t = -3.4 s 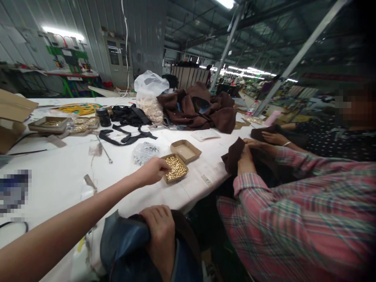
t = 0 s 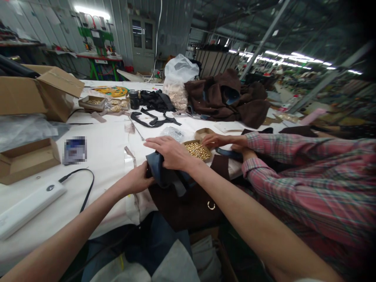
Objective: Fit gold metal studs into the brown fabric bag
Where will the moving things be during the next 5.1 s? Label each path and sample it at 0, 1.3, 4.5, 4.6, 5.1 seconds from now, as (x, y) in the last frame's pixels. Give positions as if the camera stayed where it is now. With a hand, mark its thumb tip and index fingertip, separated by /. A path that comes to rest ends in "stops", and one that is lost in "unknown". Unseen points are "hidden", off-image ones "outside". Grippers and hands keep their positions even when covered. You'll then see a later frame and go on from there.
brown fabric bag with blue lining: (183, 192) (181, 189) (158, 184) (163, 185) (158, 183)
left hand: (161, 177)/(156, 168) (141, 181)/(151, 172) (156, 155)/(159, 149) stops
right hand: (164, 157)/(148, 149) (175, 198)/(171, 187) unknown

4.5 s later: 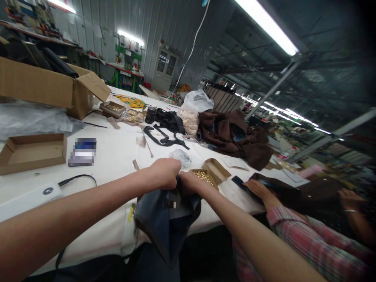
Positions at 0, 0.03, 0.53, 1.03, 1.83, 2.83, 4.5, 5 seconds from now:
brown fabric bag with blue lining: (168, 215) (168, 215) (168, 213) (166, 241) (185, 259) (191, 256) (197, 272) (171, 278)
left hand: (171, 180)/(174, 174) (171, 180)/(174, 174) (171, 181)/(174, 176) (178, 199)/(180, 193) (196, 230)/(201, 219) (178, 245)/(193, 242) unknown

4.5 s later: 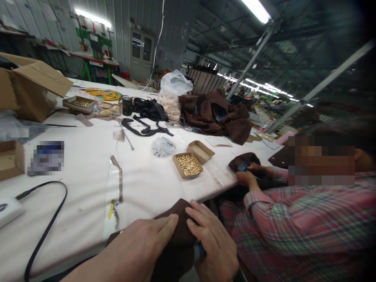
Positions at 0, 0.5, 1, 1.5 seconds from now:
brown fabric bag with blue lining: (172, 249) (147, 261) (148, 233) (148, 251)
right hand: (202, 230)/(188, 227) (192, 230)/(177, 219) (183, 214)/(171, 208) (181, 215)/(173, 212)

